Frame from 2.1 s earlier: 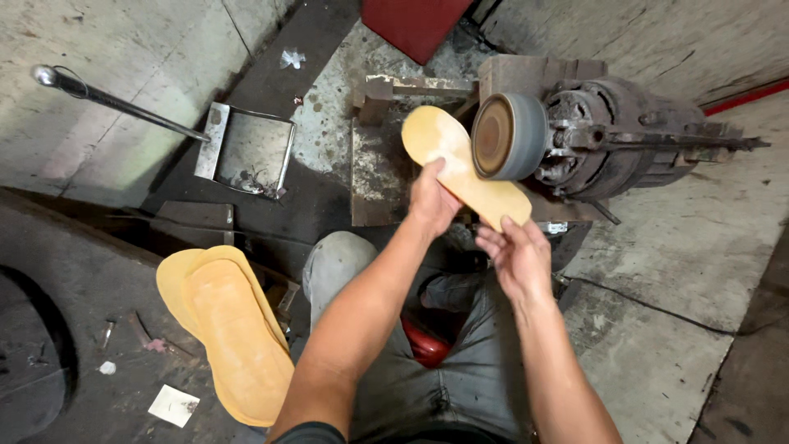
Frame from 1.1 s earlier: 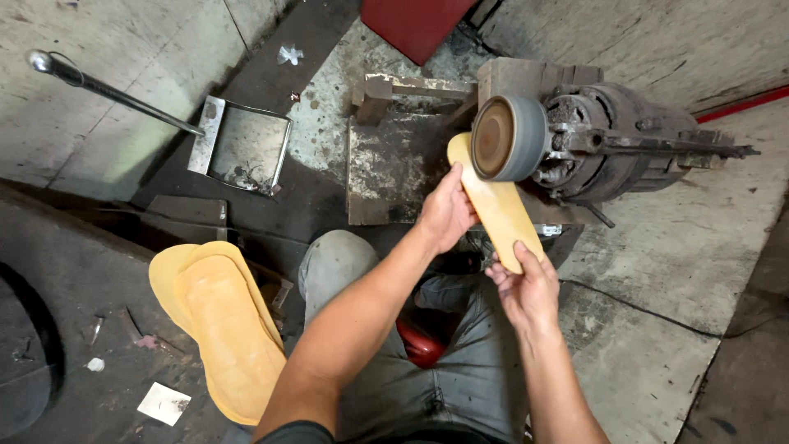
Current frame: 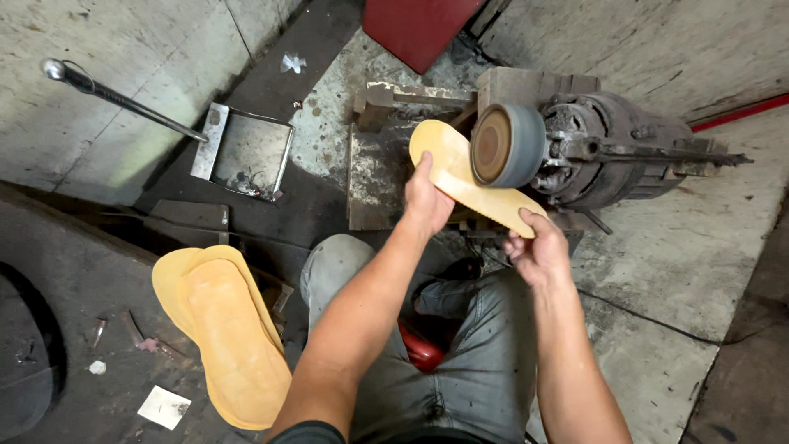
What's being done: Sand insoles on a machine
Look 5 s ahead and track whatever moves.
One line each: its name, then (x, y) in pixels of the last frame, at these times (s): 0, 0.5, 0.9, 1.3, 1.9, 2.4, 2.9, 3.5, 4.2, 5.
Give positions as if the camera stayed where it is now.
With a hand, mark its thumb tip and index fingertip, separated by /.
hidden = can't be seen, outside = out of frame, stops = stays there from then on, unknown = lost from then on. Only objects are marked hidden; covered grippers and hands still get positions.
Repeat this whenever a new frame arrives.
yellow insole: (473, 183) (503, 226) (484, 196) (502, 222) (483, 197) (502, 226) (510, 230) (490, 206) (502, 233) (507, 245)
left hand: (427, 151)/(443, 147) (452, 176)/(475, 176) (418, 161)/(435, 155) (447, 178)/(463, 174) (428, 140)/(454, 135) (445, 159)/(475, 157) (452, 155)/(477, 153) (434, 163)/(436, 149) (451, 185)/(454, 172) (462, 188)/(477, 187)
right hand: (522, 210)/(523, 212) (547, 265)/(549, 266) (540, 214)/(543, 214) (548, 255)/(553, 252) (523, 232)/(522, 232) (540, 265)/(540, 267) (547, 269)/(547, 272) (537, 231)/(535, 232) (551, 260)/(548, 261) (546, 288)/(533, 278)

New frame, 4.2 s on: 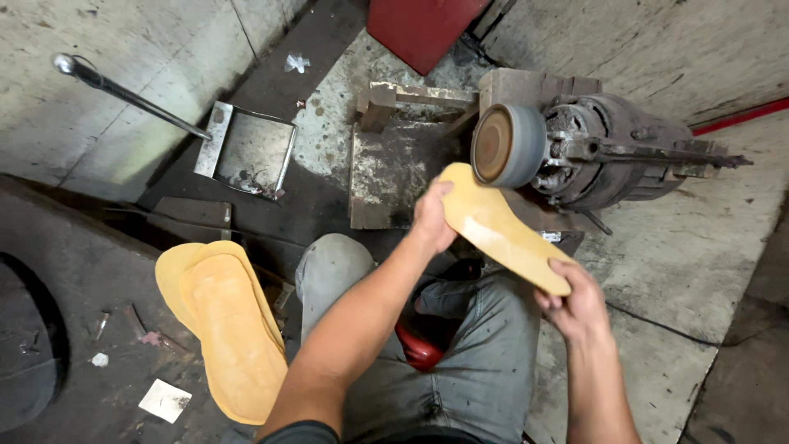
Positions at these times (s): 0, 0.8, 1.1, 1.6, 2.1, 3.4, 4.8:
yellow insole: (503, 232) (508, 244) (501, 265) (501, 245) (478, 245) (482, 204) (239, 342)
left hand: (453, 184)/(456, 172) (463, 187)/(479, 187) (469, 198)/(483, 202) (454, 153)/(506, 173) (447, 195)/(457, 175) (447, 157)/(458, 152) (470, 241)/(476, 193)
right hand: (551, 259)/(548, 260) (545, 287)/(533, 277) (532, 318)/(524, 307) (523, 294)/(517, 282) (502, 299)/(499, 286) (508, 248)/(508, 245) (556, 301)/(549, 287)

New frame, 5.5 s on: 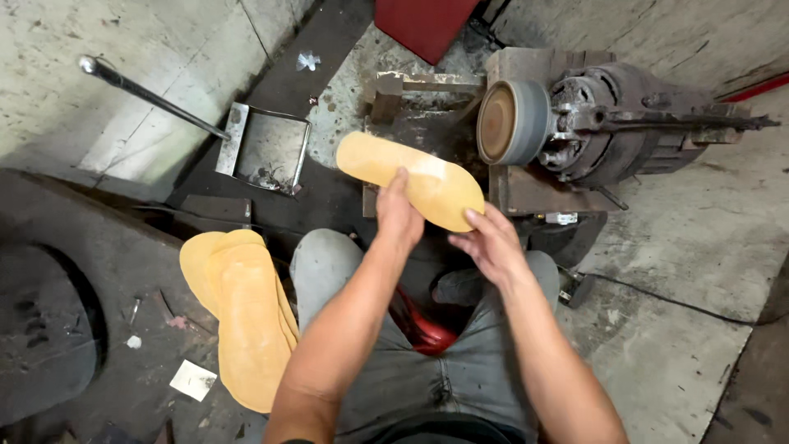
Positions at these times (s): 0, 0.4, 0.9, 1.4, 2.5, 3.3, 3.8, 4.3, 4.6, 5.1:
yellow insole: (412, 176) (423, 158) (473, 181) (428, 161) (497, 172) (490, 173) (468, 161) (463, 151) (470, 143) (459, 158)
left hand: (404, 168)/(401, 161) (417, 151)/(419, 144) (470, 178)/(479, 174) (432, 161)/(436, 153) (466, 152)/(491, 154) (470, 165)/(475, 162) (459, 150)/(463, 140) (455, 152)/(460, 141) (461, 147)/(470, 135) (430, 138)/(444, 128)
right hand: (466, 213)/(467, 202) (470, 171)/(478, 165) (505, 212)/(518, 198) (475, 172)/(483, 164) (532, 210)/(541, 198) (518, 217)/(528, 203) (506, 203)/(515, 189) (496, 193)/(504, 182) (497, 184)/(507, 175) (497, 201)/(504, 187)

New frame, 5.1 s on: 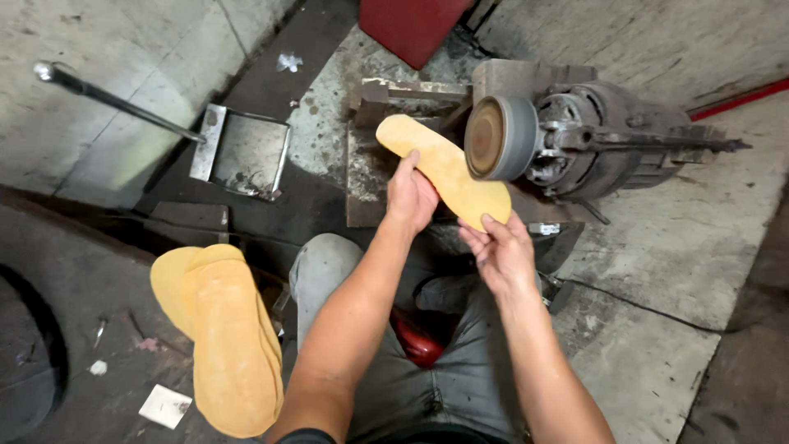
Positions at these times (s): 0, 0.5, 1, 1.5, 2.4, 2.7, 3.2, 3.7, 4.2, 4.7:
yellow insole: (445, 171) (447, 176) (458, 187) (449, 183) (447, 184) (471, 215) (473, 196) (495, 241) (494, 223) (485, 237)
left hand: (415, 150)/(429, 141) (430, 160)/(444, 152) (451, 174)/(462, 166) (442, 172)/(450, 163) (435, 173)/(449, 166) (463, 202)/(471, 197) (418, 138)/(427, 138) (452, 172)/(471, 171) (435, 140)/(486, 147) (427, 155)/(473, 164)
right hand: (483, 217)/(490, 202) (490, 219)/(496, 203) (499, 232)/(506, 214) (495, 227)/(499, 210) (498, 228)/(507, 216) (504, 245)/(508, 228) (502, 214)/(509, 196) (516, 276)/(526, 252) (506, 255)/(510, 243) (500, 275)/(505, 258)

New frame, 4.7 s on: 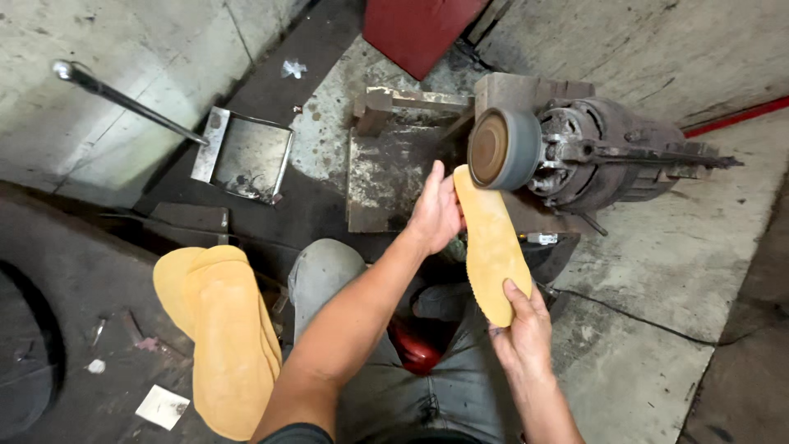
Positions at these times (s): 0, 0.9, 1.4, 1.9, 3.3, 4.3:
yellow insole: (492, 245) (488, 255) (487, 225) (488, 211) (510, 231) (506, 235)
left hand: (437, 163)/(481, 173) (443, 173)/(475, 180) (442, 159)/(466, 158) (444, 159)/(465, 154) (457, 183)/(462, 174) (455, 185)/(460, 176)
right hand: (506, 283)/(511, 267) (502, 293)/(505, 277) (502, 256)/(511, 244) (506, 235)/(515, 226) (542, 258)/(551, 241) (542, 258)/(553, 240)

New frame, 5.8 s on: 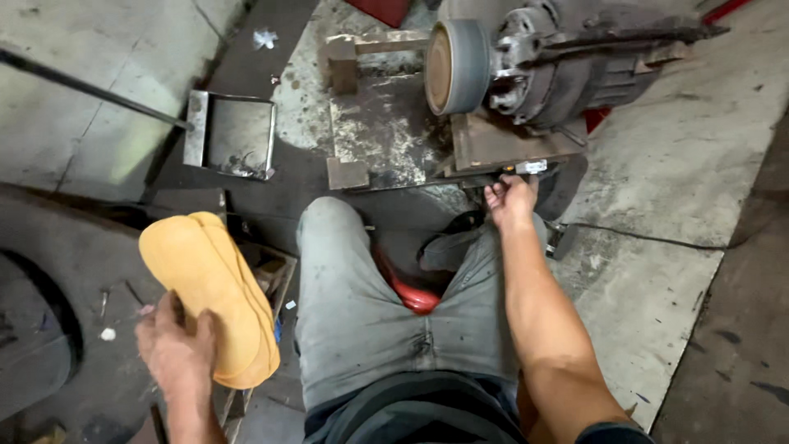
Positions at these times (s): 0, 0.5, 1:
yellow insole: (201, 294) (209, 309) (209, 309)
left hand: (206, 312)/(168, 291) (291, 233)/(272, 203) (496, 165)/(519, 160)
right hand: (504, 182)/(520, 172) (500, 180)/(516, 172) (600, 176)/(610, 124)

